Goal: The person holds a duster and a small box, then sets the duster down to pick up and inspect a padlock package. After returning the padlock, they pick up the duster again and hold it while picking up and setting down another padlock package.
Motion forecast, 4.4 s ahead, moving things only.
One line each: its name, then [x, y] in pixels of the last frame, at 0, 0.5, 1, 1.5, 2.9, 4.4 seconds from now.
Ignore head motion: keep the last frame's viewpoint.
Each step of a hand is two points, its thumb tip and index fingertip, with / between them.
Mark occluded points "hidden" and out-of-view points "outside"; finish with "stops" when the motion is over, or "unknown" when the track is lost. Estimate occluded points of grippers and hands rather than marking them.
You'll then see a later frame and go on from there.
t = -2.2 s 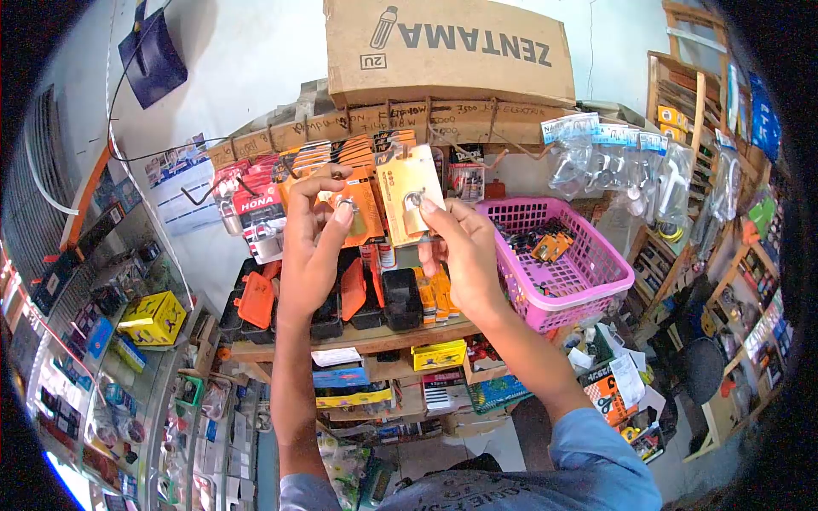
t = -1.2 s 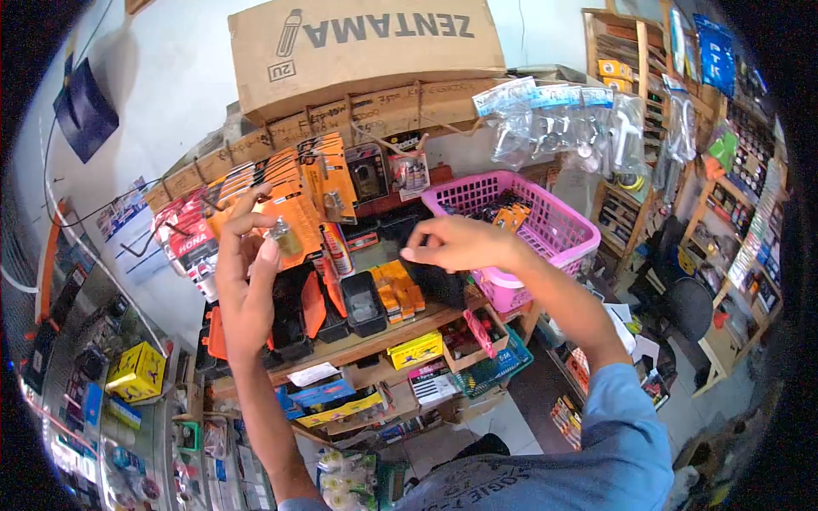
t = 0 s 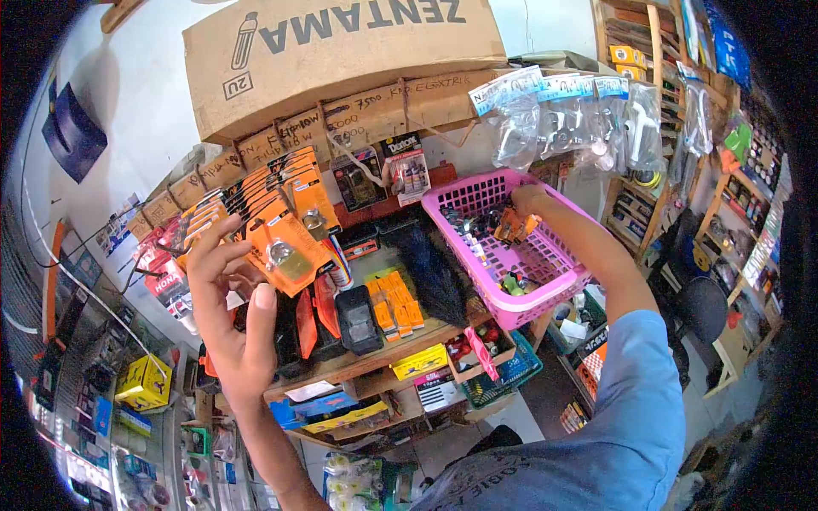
small orange padlock package: [513, 225] [513, 243] [467, 435] [347, 438] [292, 462] hidden
black feather duster with pink handle: [435, 277] [435, 277] [435, 277] [422, 283] [360, 441] [344, 458]
left hand: [265, 283]/[242, 241] [383, 445]/[368, 397] [451, 422]/[489, 426] [322, 432]/[355, 415] [287, 452]/[299, 426] [290, 455]/[301, 425]
right hand: [517, 218]/[520, 214] [530, 236]/[533, 230] [479, 421]/[479, 412] [466, 346]/[463, 340] [477, 457]/[463, 442] [456, 474]/[441, 460]

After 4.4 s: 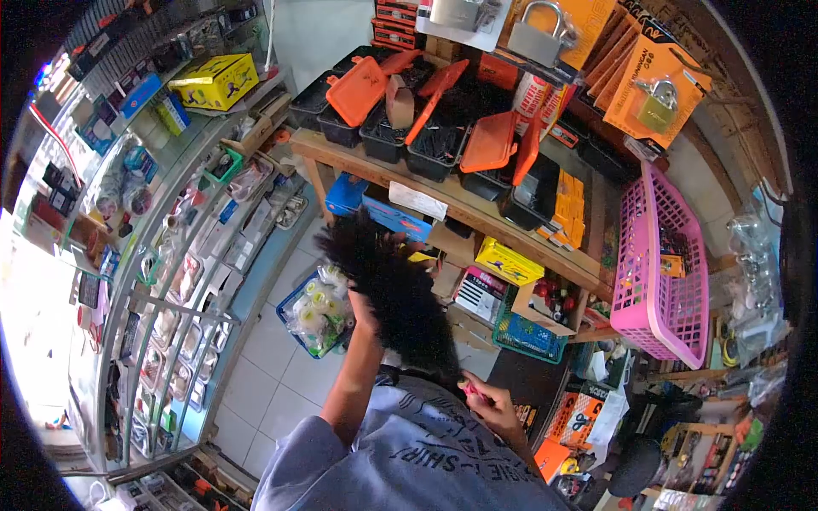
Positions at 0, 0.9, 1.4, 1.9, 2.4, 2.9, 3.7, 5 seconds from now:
black feather duster with pink handle: [399, 300] [411, 288] [409, 307] [410, 331] [428, 318] [419, 302] [405, 314] [403, 309]
left hand: [351, 256]/[391, 232] [348, 254]/[387, 237] [331, 241]/[375, 220] [309, 242]/[351, 214] [324, 241]/[369, 216] [347, 245]/[387, 222] [352, 250]/[388, 224] [346, 247]/[386, 222]
right hand: [468, 398]/[466, 373] [485, 397]/[482, 371] [485, 404]/[483, 380] [497, 422]/[494, 399] [502, 420]/[501, 396] [499, 408]/[498, 385] [494, 408]/[492, 382] [495, 403]/[492, 378]

